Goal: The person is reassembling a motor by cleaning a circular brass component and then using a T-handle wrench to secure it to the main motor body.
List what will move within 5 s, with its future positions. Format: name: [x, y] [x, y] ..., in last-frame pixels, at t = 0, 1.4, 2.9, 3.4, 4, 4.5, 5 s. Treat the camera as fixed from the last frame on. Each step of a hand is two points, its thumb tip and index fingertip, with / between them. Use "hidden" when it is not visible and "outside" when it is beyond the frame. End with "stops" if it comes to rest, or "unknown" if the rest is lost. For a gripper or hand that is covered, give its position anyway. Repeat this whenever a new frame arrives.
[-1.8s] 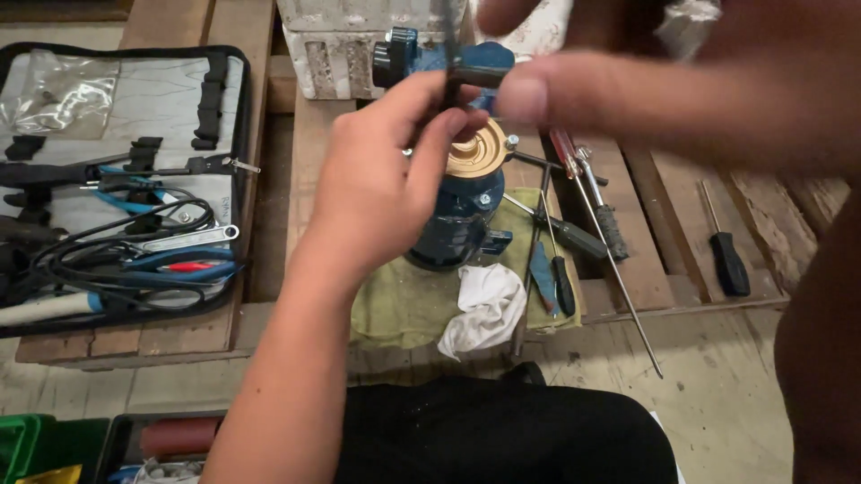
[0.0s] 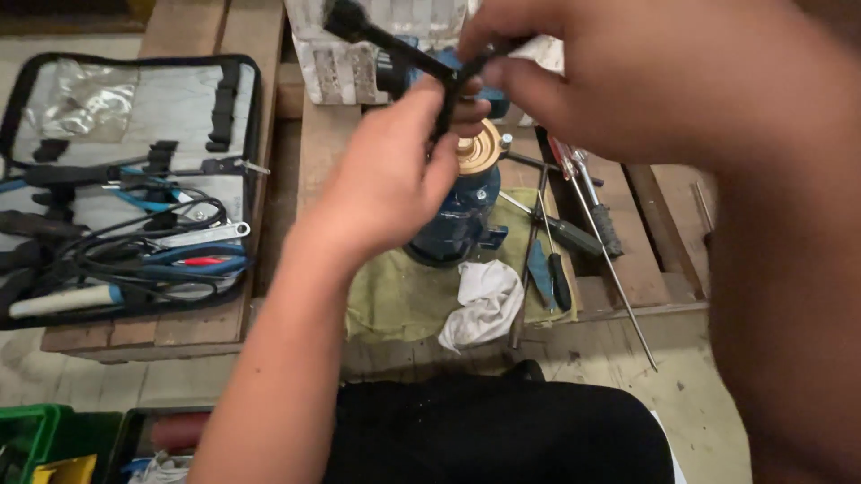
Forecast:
black Y-shaped socket wrench: [453, 81] [483, 63] [525, 75] [543, 57] [529, 65] [525, 72] [543, 64]
left hand: [452, 135]/[473, 100] [503, 107]/[488, 96] [494, 132]/[511, 137] [530, 170]/[509, 98] [510, 141]/[482, 150] [504, 141]/[489, 144] [518, 117]/[508, 136]
right hand: [514, 64]/[483, 72] [512, 67]/[504, 82] [529, 132]/[496, 93] outside outside outside outside/[607, 25]

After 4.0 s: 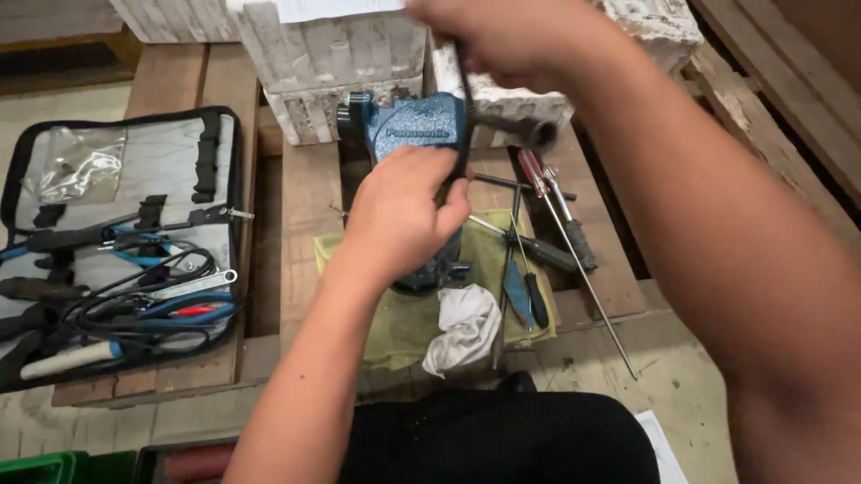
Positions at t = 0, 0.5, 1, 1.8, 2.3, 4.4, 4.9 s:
black Y-shaped socket wrench: [471, 117] [470, 121] [479, 121] [486, 123] [487, 147] [486, 120] [480, 128]
left hand: [461, 186]/[437, 195] [455, 187]/[443, 189] [465, 166]/[462, 179] [459, 178]/[458, 192] [456, 186]/[465, 200] [482, 172]/[446, 199] [483, 169]/[455, 189]
right hand: [410, 5]/[451, 43] outside/[453, 15] [556, 18]/[531, 85] [370, 113]/[397, 97] [550, 80]/[633, 160] [517, 119]/[508, 109] [509, 124]/[464, 108]

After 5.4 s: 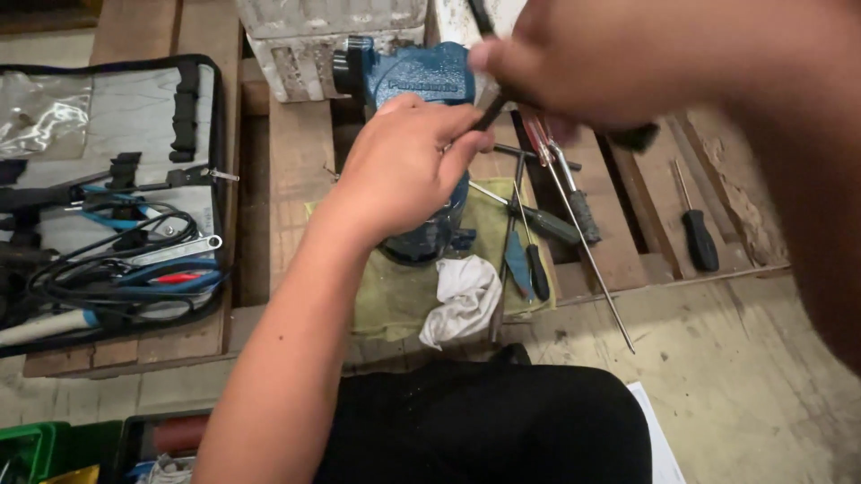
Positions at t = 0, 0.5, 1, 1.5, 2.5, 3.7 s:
black Y-shaped socket wrench: [509, 86] [500, 73] [490, 73] [504, 64] [490, 80] [517, 60]
left hand: [474, 129]/[472, 161] [474, 136]/[459, 154] [477, 132]/[476, 116] [477, 143]/[485, 135] [476, 140]/[447, 171] [465, 135]/[480, 130]
right hand: [447, 73]/[492, 92] [480, 98]/[531, 91] [592, 29]/[436, 32] [474, 65]/[560, 99] [477, 56]/[512, 61] [514, 91]/[541, 64]

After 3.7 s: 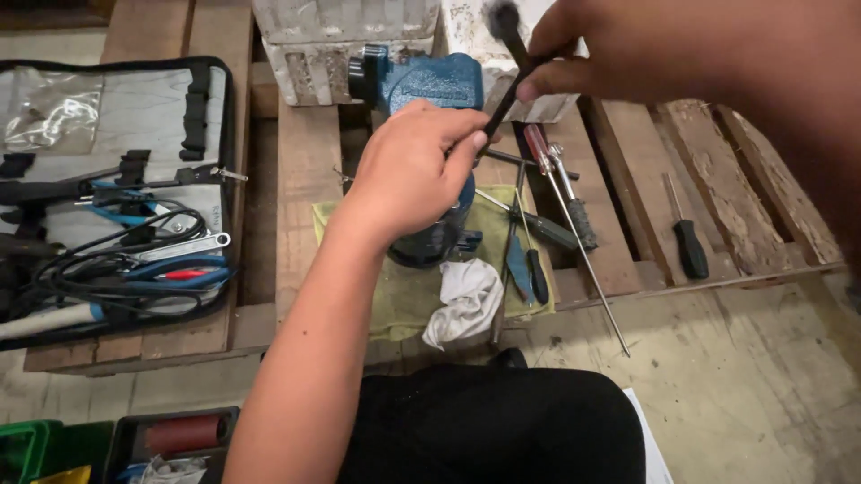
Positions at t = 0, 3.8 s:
black Y-shaped socket wrench: [526, 69] [424, 31]
left hand: [477, 135]/[489, 132] [426, 80]/[442, 67]
right hand: [522, 97]/[546, 74] [477, 46]/outside

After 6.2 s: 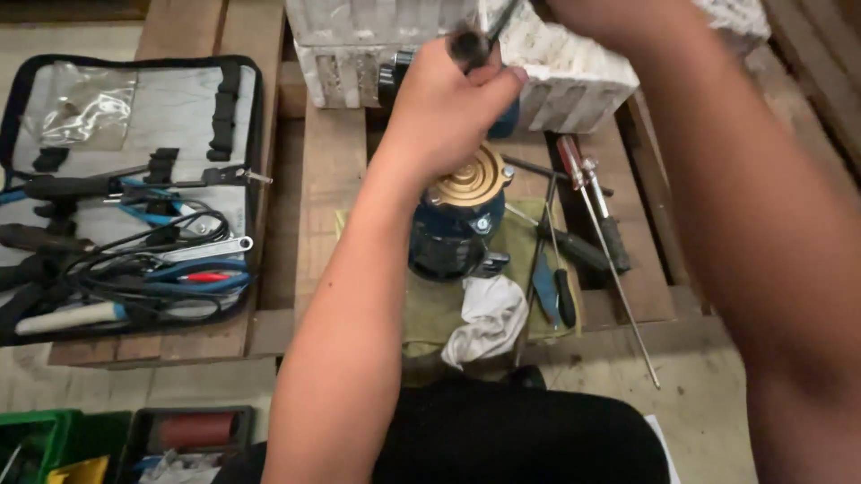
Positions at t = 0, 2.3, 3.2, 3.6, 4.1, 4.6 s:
black Y-shaped socket wrench: [484, 54] [469, 34] [476, 37] [457, 79] [472, 66] [534, 79]
left hand: [518, 70]/[460, 96] [504, 40]/[490, 77] [501, 79]/[482, 24] [493, 215]/[426, 141] [493, 218]/[417, 162] [506, 215]/[411, 151]
right hand: [551, 8]/[562, 9] outside [461, 71]/[437, 27] [449, 87]/[467, 75] [482, 58]/[477, 35] [525, 27]/[543, 17]

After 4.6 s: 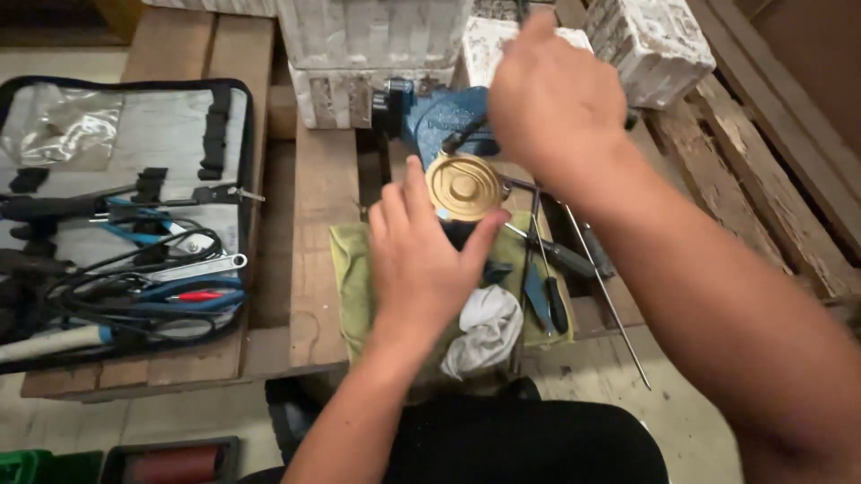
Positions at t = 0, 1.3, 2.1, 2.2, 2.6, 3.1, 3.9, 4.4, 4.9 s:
black Y-shaped socket wrench: [522, 97] [535, 113] [580, 121] [564, 123] [559, 117] [552, 128] [548, 128] [569, 126] [560, 128]
left hand: [503, 218]/[411, 162] [495, 231]/[430, 163] [493, 230]/[432, 166] [506, 223]/[432, 159] [517, 166]/[531, 141] [533, 160]/[526, 174] [531, 221]/[504, 201] [504, 198]/[506, 181] [524, 203]/[507, 170]
right hand: [513, 51]/[527, 44] [482, 104]/[520, 121] [543, 78]/[586, 92] [527, 90]/[562, 102] [556, 121]/[563, 99] [564, 153]/[516, 102] [483, 112]/[538, 120] [534, 89]/[551, 66] [503, 107]/[531, 61]

